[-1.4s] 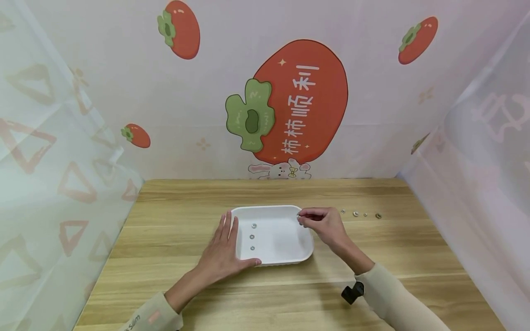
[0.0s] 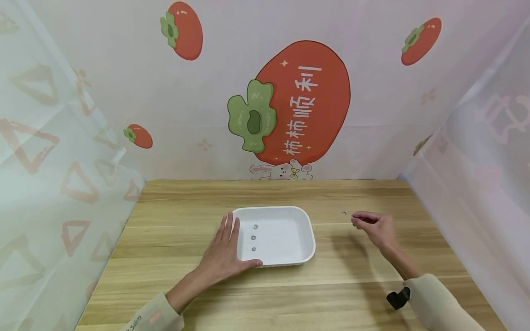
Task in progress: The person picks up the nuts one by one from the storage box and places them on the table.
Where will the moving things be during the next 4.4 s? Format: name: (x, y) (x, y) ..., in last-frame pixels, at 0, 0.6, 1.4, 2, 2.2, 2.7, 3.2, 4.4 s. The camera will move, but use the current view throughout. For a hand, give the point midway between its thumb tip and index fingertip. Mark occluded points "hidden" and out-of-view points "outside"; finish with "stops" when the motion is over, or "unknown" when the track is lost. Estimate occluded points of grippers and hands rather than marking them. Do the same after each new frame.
small silver nut: (352, 217) (371, 216) hidden hidden hidden hidden hidden (386, 225)
right hand: (349, 219) (369, 218) (386, 225) (387, 229) (387, 230) (387, 229) (383, 226) (314, 210)

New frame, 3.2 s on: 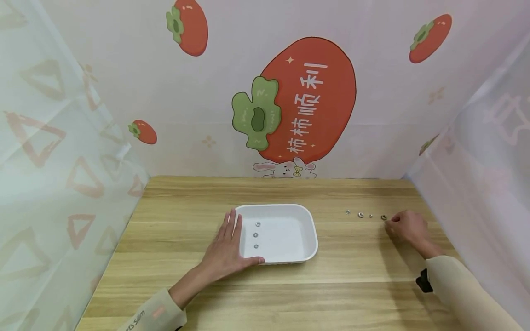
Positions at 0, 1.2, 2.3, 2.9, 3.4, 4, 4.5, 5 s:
right hand: (387, 226) (317, 209) (265, 235) (256, 244) (258, 247) stops

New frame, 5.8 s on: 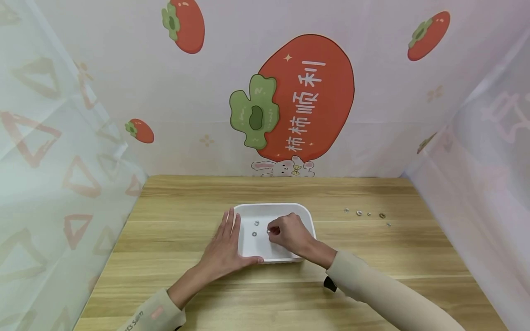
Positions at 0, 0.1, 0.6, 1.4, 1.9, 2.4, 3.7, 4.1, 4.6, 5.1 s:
small silver nut: (268, 232) (270, 230) (281, 224) (296, 219) (311, 217) (331, 213) (380, 210) (382, 212) stops
right hand: (266, 235) (267, 233) (277, 226) (293, 222) (308, 218) (327, 215) (376, 211) (380, 213) (381, 214) (379, 220)

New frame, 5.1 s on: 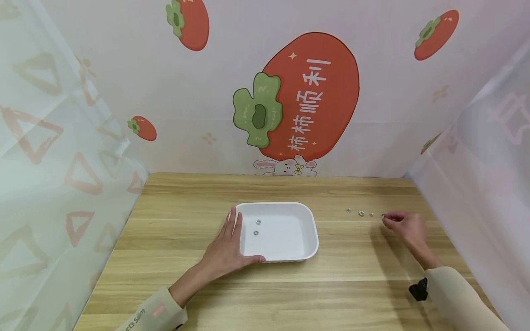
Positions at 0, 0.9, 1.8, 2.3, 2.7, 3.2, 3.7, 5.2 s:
small silver nut: (383, 216) (375, 223) hidden hidden hidden hidden hidden (376, 223)
right hand: (382, 220) (374, 226) (374, 224) (376, 227) (371, 218) (351, 211) (330, 208) (277, 215)

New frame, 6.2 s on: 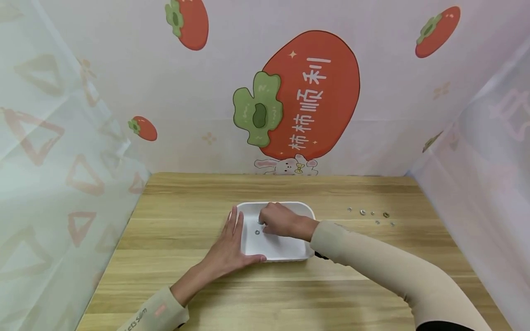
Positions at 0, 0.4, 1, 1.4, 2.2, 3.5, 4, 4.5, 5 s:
small silver nut: (258, 232) (258, 232) hidden hidden hidden (278, 219) (287, 217) (298, 218) (314, 219)
right hand: (257, 229) (256, 231) (253, 233) (252, 231) (255, 232) (274, 223) (283, 222) (294, 223) (312, 223)

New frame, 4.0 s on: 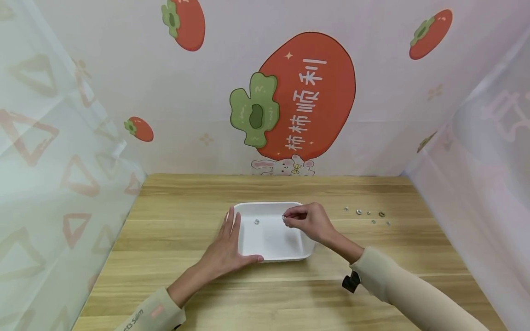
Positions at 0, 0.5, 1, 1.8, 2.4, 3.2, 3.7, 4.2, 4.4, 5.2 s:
small silver nut: (284, 217) (295, 218) (311, 219) (332, 222) (343, 223) (361, 222) (370, 216) (373, 214) (373, 214) (365, 220)
right hand: (280, 222) (291, 223) (309, 223) (329, 225) (340, 226) (359, 223) (368, 218) (371, 217) (371, 218) (364, 222)

